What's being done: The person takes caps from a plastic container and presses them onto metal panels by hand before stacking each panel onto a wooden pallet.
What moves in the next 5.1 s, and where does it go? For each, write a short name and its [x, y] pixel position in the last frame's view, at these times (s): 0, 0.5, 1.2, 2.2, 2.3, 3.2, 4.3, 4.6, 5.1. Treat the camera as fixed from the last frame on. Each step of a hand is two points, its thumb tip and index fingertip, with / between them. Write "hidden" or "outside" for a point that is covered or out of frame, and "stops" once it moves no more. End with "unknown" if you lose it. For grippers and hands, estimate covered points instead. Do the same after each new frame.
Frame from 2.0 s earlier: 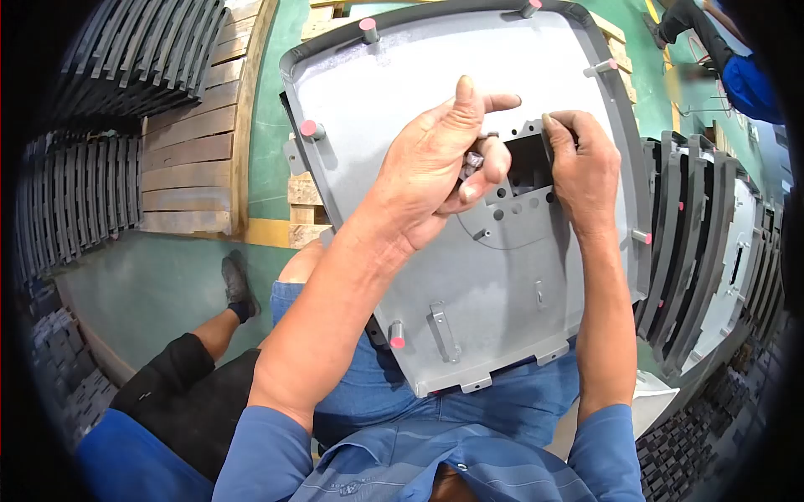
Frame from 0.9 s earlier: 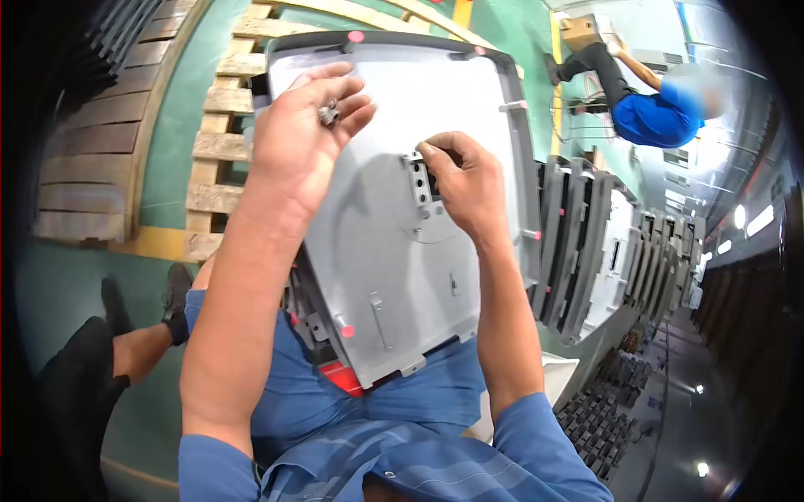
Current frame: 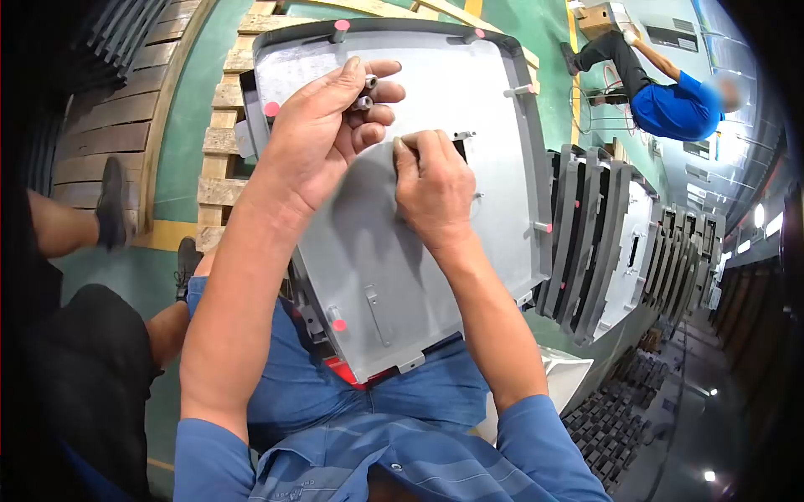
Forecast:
handful of small silver caps: [366, 94] [436, 227] [421, 149] [459, 352] [450, 346] [344, 266] [353, 255] [352, 255] [341, 269]
small silver cap: hidden hidden hidden [486, 354] [466, 363] [429, 226] [415, 217] stops
left hand: [358, 56]/[390, 65] [500, 183]/[488, 164] [436, 120]/[436, 126] [487, 342]/[486, 300] [481, 359]/[473, 313] [328, 250]/[356, 235] [345, 241]/[363, 229] [340, 236]/[362, 228] [324, 250]/[346, 253]
right hand: [399, 146]/[410, 149] [483, 210]/[466, 197] [491, 193]/[494, 192] [504, 367]/[487, 346] [478, 376]/[472, 352] [440, 232]/[440, 232] [500, 197]/[508, 203] [481, 194]/[489, 199] [505, 212]/[514, 208]

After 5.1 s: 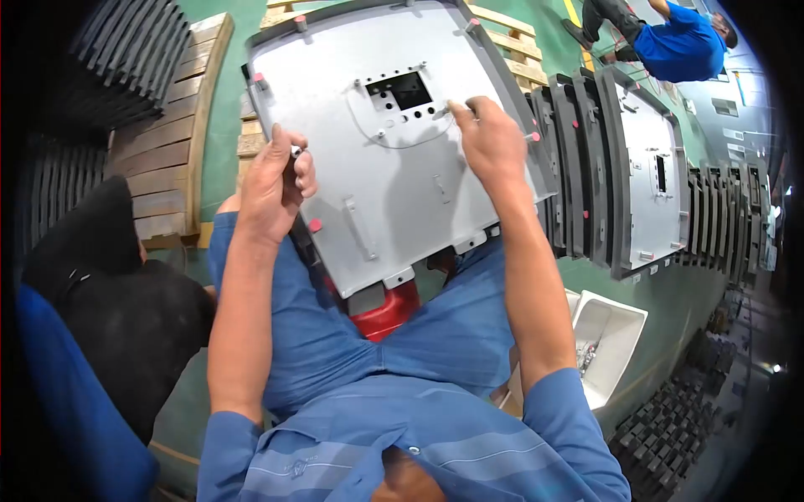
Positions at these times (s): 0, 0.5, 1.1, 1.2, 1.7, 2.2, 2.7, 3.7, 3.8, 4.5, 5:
handful of small silver caps: [295, 152] [247, 167] [228, 165] [227, 159] [227, 162] [231, 160] stops
left hand: [276, 131]/[301, 143] [233, 150]/[251, 144] [220, 149]/[232, 146] [218, 140]/[232, 139] [221, 140]/[237, 137] [225, 138]/[241, 134] [232, 140]/[245, 138] [233, 139]/[246, 137] [232, 139]/[245, 138] [226, 131]/[237, 133] [230, 132]/[243, 132]
right hand: [456, 108]/[473, 109] [501, 248]/[492, 252] [563, 320]/[566, 313] [603, 337]/[605, 331] [566, 371]/[563, 364] [553, 357]/[555, 356] [567, 356]/[566, 353] [561, 345]/[562, 344] [571, 343]/[573, 338] [541, 381]/[539, 376] [536, 377]/[537, 376]

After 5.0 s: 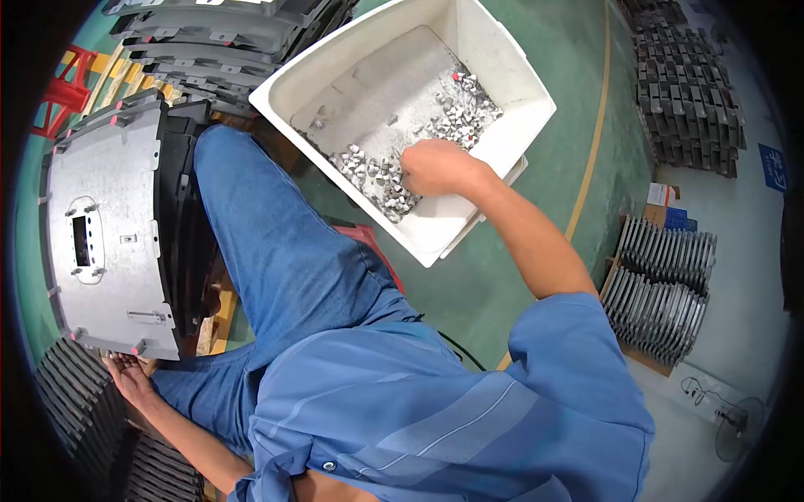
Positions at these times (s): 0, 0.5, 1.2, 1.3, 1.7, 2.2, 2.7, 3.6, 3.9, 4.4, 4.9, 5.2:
small silver cap: hidden [414, 142] [145, 298] [115, 314] [124, 326] [126, 329] [127, 328] [125, 332] [128, 324] stops
right hand: [414, 182]/[421, 177] [420, 145]/[424, 148] [149, 294]/[142, 287] [118, 313]/[115, 308] [125, 328]/[123, 322] [127, 330]/[126, 324] [131, 329]/[131, 324] [127, 328]/[122, 330] [128, 317]/[126, 322] [124, 331]/[122, 317] [147, 326]/[147, 318] [148, 330]/[147, 322]

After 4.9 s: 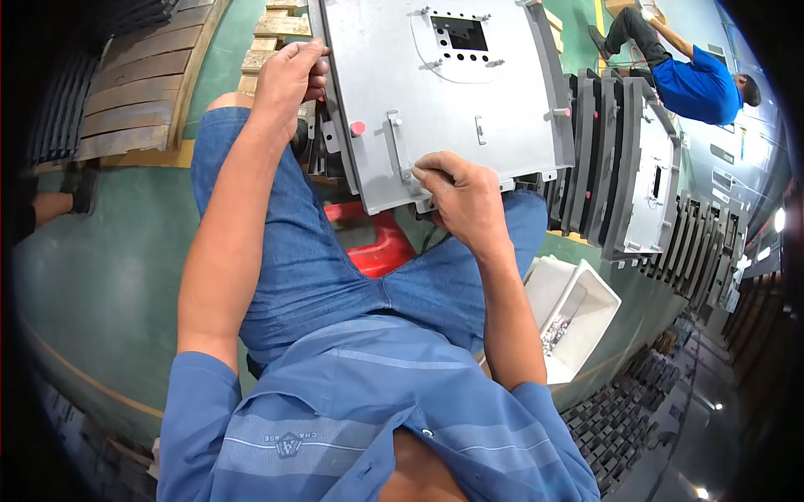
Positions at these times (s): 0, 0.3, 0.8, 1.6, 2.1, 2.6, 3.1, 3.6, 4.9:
left hand: [321, 40]/[328, 55] [322, 39]/[329, 53] [321, 41]/[328, 54] [320, 40]/[328, 54] [321, 40]/[328, 54] [321, 39]/[328, 54] [322, 41]/[329, 54] [315, 46]/[328, 58] [309, 53]/[322, 63]
right hand: [424, 173]/[422, 166] [418, 173]/[422, 168] [415, 175]/[422, 172] [406, 172]/[421, 182] [417, 183]/[423, 181] [403, 171]/[419, 181] [401, 169]/[421, 179] [427, 179]/[444, 179] [527, 165]/[513, 173]

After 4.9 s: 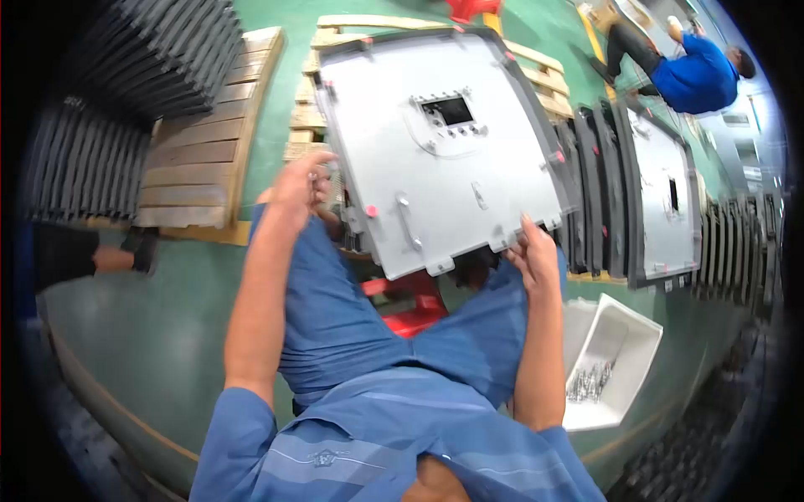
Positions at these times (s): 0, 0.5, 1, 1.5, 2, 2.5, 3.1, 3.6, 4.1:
grey metal panel with square cutout: [442, 151] [448, 139] [456, 160] [653, 207] [671, 204] [670, 197] [654, 197] [672, 193] [672, 193]
left hand: [324, 155]/[336, 161] [352, 144]/[355, 173] [341, 166]/[350, 172] [617, 185]/[593, 188] [670, 184]/[656, 183] [678, 191]/[660, 195] [577, 161]/[572, 168] [496, 231]/[507, 227] [441, 237]/[461, 246]
right hand: [524, 216]/[517, 227] [541, 203]/[522, 197] [554, 225]/[551, 217] [706, 320]/[705, 313] [705, 278]/[705, 277] [709, 262]/[704, 263] [697, 276]/[688, 294] [552, 275]/[558, 260] [453, 276]/[453, 262]

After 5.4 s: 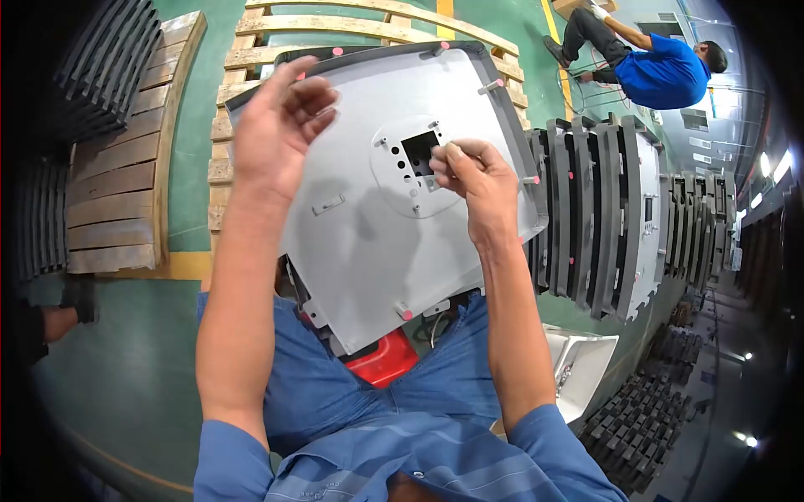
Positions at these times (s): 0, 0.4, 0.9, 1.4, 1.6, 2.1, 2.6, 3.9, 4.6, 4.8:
handful of small silver caps: hidden hidden hidden hidden hidden hidden [555, 383] hidden [464, 350] [484, 310]
left hand: [291, 73]/[317, 68] [268, 66]/[298, 62] [199, 74]/[230, 59] [227, 95]/[279, 68] [283, 123]/[323, 100] [484, 343]/[490, 320] [456, 330]/[460, 315] [415, 347]/[425, 363] [463, 320]/[481, 326] [484, 277]/[501, 286]
right hand: [453, 146]/[449, 144] [400, 135]/[399, 138] [386, 140]/[390, 142] [534, 270]/[533, 267] [609, 371]/[604, 369] [552, 390]/[556, 380] [552, 387]/[552, 383] [425, 401]/[421, 396] [491, 349]/[496, 339] [505, 312]/[513, 294]

